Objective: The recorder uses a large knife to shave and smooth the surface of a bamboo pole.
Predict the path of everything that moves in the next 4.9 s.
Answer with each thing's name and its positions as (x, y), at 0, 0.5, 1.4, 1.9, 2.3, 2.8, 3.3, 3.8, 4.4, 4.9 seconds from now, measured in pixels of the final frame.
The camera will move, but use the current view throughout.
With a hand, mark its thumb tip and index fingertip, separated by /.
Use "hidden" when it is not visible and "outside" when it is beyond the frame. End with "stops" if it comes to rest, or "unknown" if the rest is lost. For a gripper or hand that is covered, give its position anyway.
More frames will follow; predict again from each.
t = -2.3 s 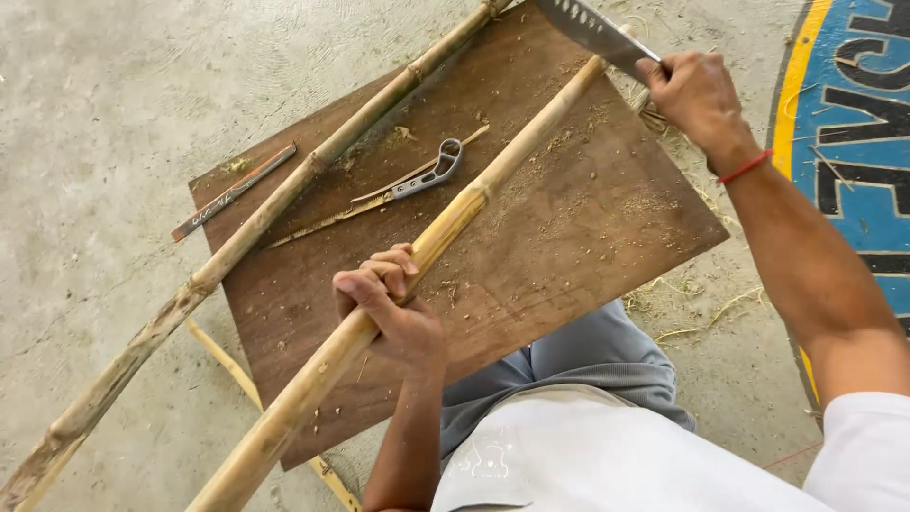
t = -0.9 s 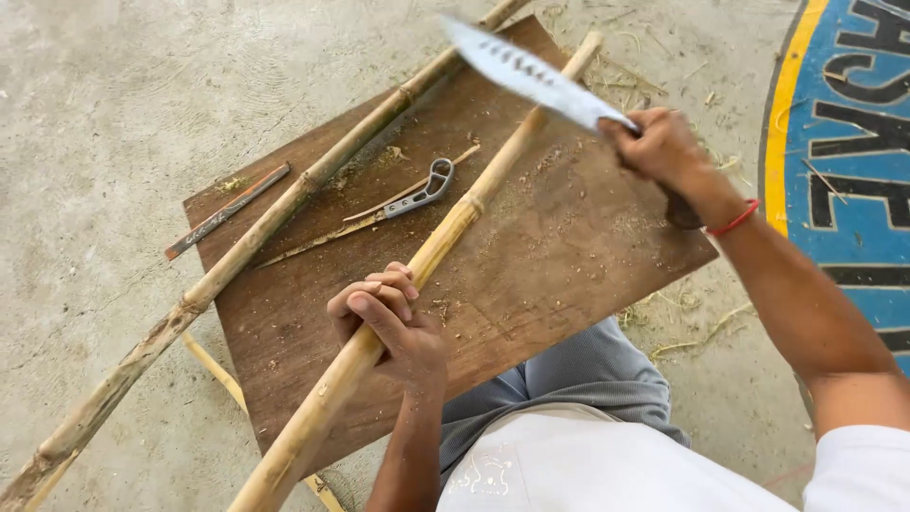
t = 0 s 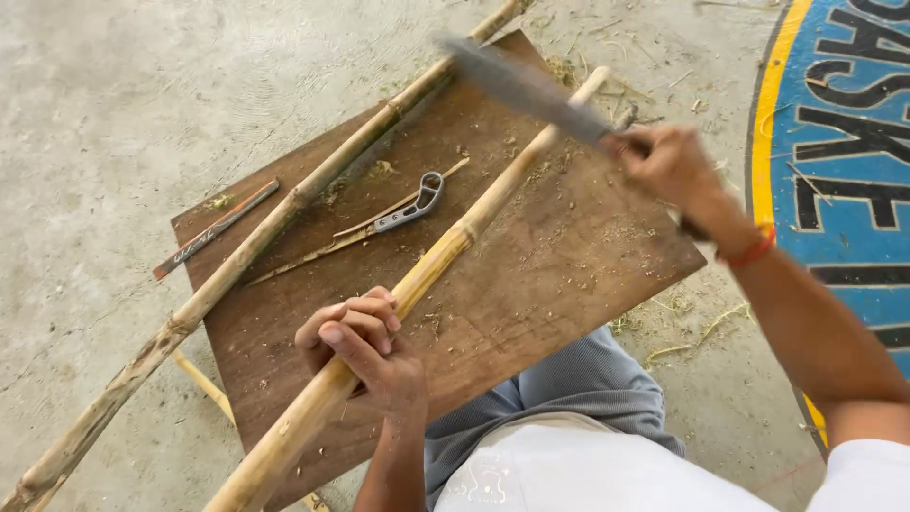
large knife with perforated blade: (563, 115) (610, 91) (569, 118) (488, 193) (651, 66) (529, 155) (608, 89) (590, 97) (642, 80) (637, 75)
pale shaved bamboo pole: (409, 292) (416, 288) (410, 294) (421, 286) (402, 290) (399, 286) (392, 281) (405, 285) (398, 293) (378, 298)
left hand: (327, 331)/(346, 312) (339, 329)/(353, 307) (319, 354)/(329, 317) (335, 339)/(340, 307) (318, 328)/(328, 295) (308, 327)/(319, 290) (315, 357)/(340, 308) (322, 335)/(355, 335) (292, 356)/(329, 355) (252, 363)/(306, 367)
right hand: (615, 144)/(610, 152) (653, 129)/(661, 136) (622, 155)/(621, 160) (567, 218)/(562, 221) (676, 93)/(689, 117) (585, 192)/(586, 199) (640, 118)/(644, 134) (631, 124)/(639, 141) (671, 111)/(680, 134) (666, 104)/(675, 122)

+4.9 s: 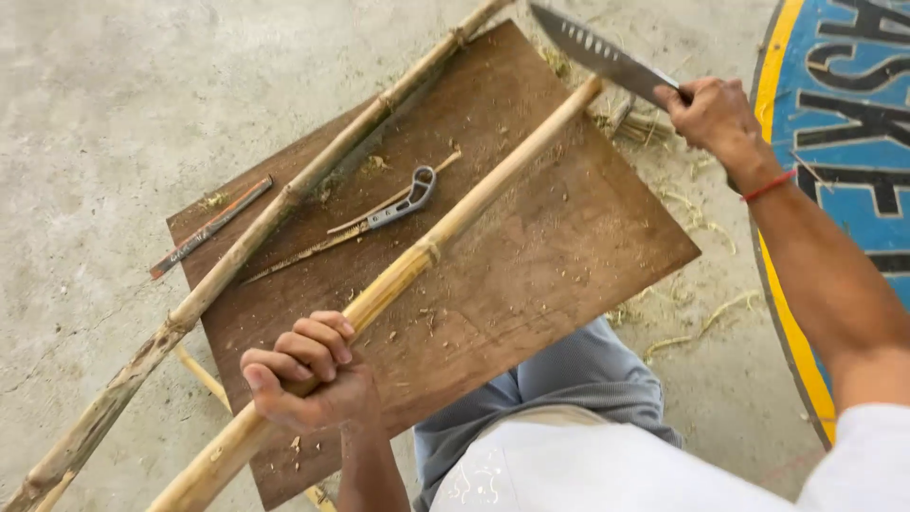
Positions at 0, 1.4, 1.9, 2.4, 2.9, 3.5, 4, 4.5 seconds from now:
large knife with perforated blade: (626, 71) (541, 162) (536, 164) (562, 115) (646, 80) (619, 89) (518, 178) (643, 66)
pale shaved bamboo pole: (370, 303) (437, 282) (440, 283) (435, 280) (443, 273) (461, 274) (472, 248) (467, 259)
left hand: (245, 372)/(300, 374) (323, 355)/(360, 362) (342, 365)/(374, 368) (323, 386)/(370, 384) (293, 420)/(346, 402) (354, 416)/(391, 396) (392, 321)/(422, 329) (396, 334)/(423, 340)
right hand: (655, 100)/(666, 118) (606, 181)/(614, 185) (606, 179)/(614, 183) (615, 149)/(623, 156) (675, 119)/(688, 131) (658, 123)/(667, 146) (596, 205)/(593, 203) (676, 94)/(685, 111)

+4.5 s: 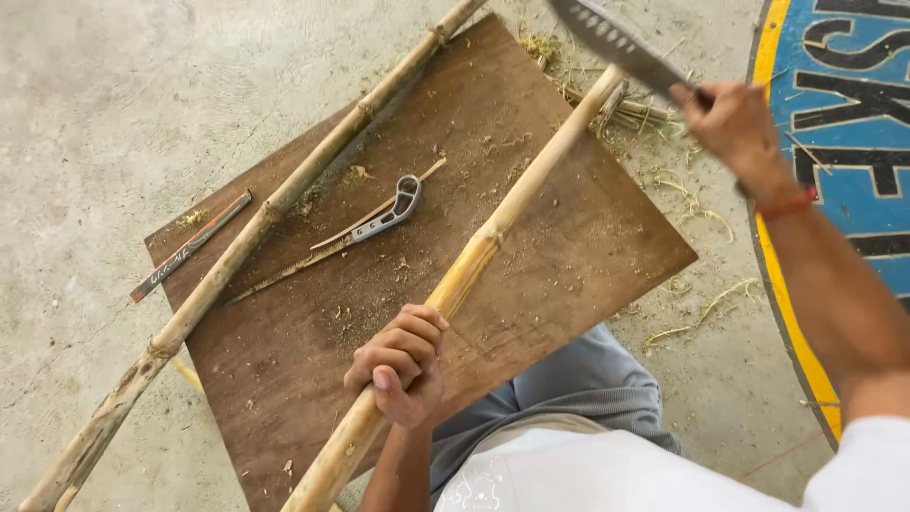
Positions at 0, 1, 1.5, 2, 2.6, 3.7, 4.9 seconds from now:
large knife with perforated blade: (637, 63) (458, 163) (564, 87) (441, 169) (477, 128) (521, 98) (562, 65)
pale shaved bamboo pole: (455, 284) (378, 285) (381, 305) (361, 309) (370, 327) (363, 332) (346, 315)
left hand: (381, 372)/(412, 372) (303, 341)/(324, 307) (315, 356)/(333, 342) (284, 364)/(316, 343) (302, 378)/(320, 339) (281, 403)/(331, 361) (244, 402)/(285, 356)
right hand: (672, 92)/(682, 109) (534, 211)/(541, 218) (601, 111)/(612, 126) (513, 194)/(516, 195) (535, 160)/(545, 167) (563, 129)/(574, 144) (598, 109)/(604, 122)

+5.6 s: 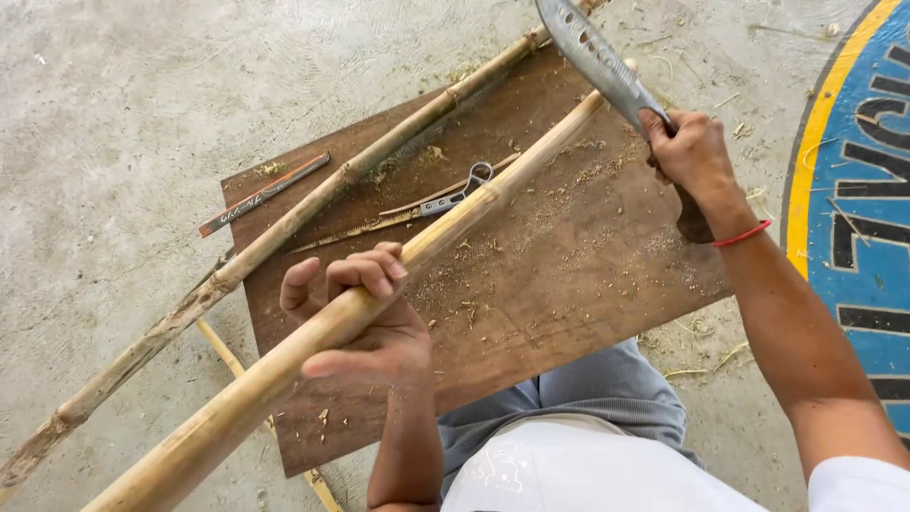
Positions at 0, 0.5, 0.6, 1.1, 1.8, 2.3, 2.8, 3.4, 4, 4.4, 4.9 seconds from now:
large knife with perforated blade: (614, 84) (515, 142) (582, 112) (512, 172) (629, 97) (495, 148) (459, 159) (504, 138) (464, 225) (463, 218) (527, 137)
pale shaved bamboo pole: (409, 259) (429, 269) (413, 276) (417, 285) (393, 289) (403, 272) (414, 281) (423, 262) (440, 271) (439, 274) (395, 264)
left hand: (304, 374)/(314, 270) (327, 361)/(352, 325) (292, 365)/(334, 335) (277, 431)/(311, 378) (227, 426)/(283, 376) (270, 380)/(311, 340) (295, 405)/(329, 349) (305, 367)/(340, 322) (371, 356)/(408, 332) (373, 367)/(411, 341) (264, 354)/(322, 329)
right hand: (643, 116)/(647, 140) (579, 180)/(575, 179) (621, 141)/(622, 154) (584, 208)/(579, 203) (659, 125)/(660, 135) (564, 191)/(563, 200) (547, 208)/(543, 214) (574, 181)/(574, 199) (559, 253)/(559, 238) (558, 244)/(555, 229) (577, 187)/(572, 203)

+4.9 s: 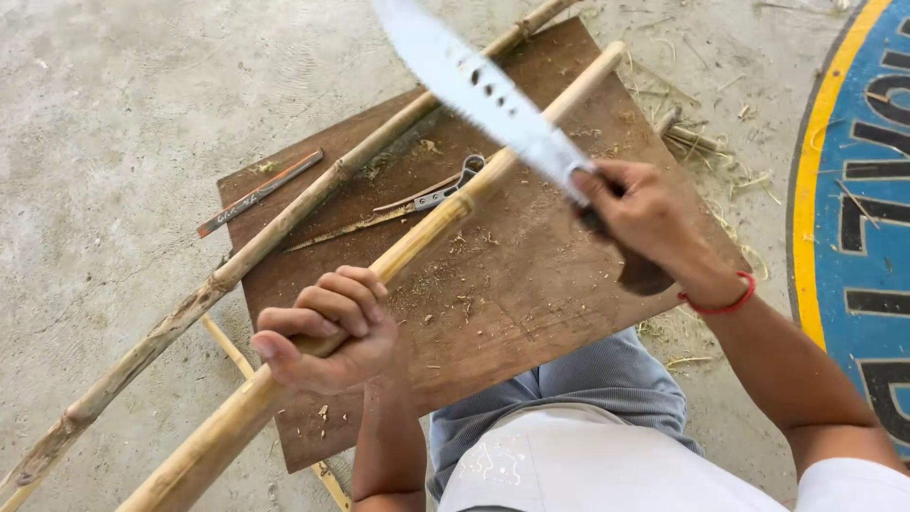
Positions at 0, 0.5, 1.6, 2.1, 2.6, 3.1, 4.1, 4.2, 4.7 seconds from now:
large knife with perforated blade: (526, 132) (613, 64) (619, 67) (474, 146) (607, 60) (614, 63) (505, 153) (587, 103) (469, 168)
pale shaved bamboo pole: (392, 262) (391, 269) (362, 256) (395, 250) (398, 264) (403, 266) (430, 253) (418, 259) (394, 276)
left hand: (264, 351)/(321, 326) (261, 354)/(318, 331) (200, 410)/(250, 308) (294, 329)/(318, 311) (308, 333)/(336, 327) (285, 365)/(324, 346) (327, 324)/(354, 309) (316, 323)/(345, 313) (234, 390)/(283, 368)
right hand: (577, 182)/(573, 198) (649, 104)/(652, 119) (649, 102)/(646, 108) (559, 182)/(556, 189) (643, 88)/(640, 90) (645, 89)/(648, 101) (582, 198)/(571, 194) (628, 138)/(626, 146) (539, 213)/(534, 223)

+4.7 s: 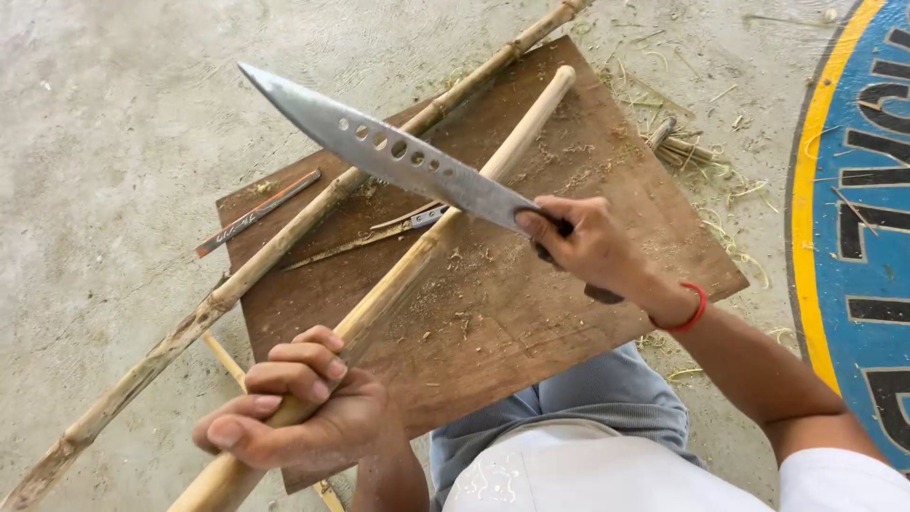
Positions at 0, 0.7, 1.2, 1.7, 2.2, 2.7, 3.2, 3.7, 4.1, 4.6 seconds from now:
large knife with perforated blade: (452, 183) (508, 127) (547, 164) (608, 117) (584, 156) (549, 188) (556, 194) (649, 85) (573, 152) (565, 153)
pale shaved bamboo pole: (378, 302) (380, 288) (402, 289) (424, 294) (413, 294) (398, 287) (390, 285) (370, 271) (386, 281) (394, 270)
left hand: (215, 434)/(267, 404) (245, 395)/(275, 376) (279, 403)/(324, 382) (308, 402)/(346, 387) (263, 408)/(310, 394) (253, 379)/(308, 369) (249, 381)/(300, 351) (303, 315)/(280, 310) (323, 326)/(299, 329) (324, 321)/(305, 324)
right hand: (525, 226)/(521, 235) (565, 165)/(556, 161) (613, 186)/(622, 209) (660, 153)/(666, 158) (645, 182)/(654, 181) (617, 216)/(629, 212) (630, 210)/(627, 208) (684, 118)/(693, 132) (637, 187)/(629, 181) (624, 191)/(622, 192)

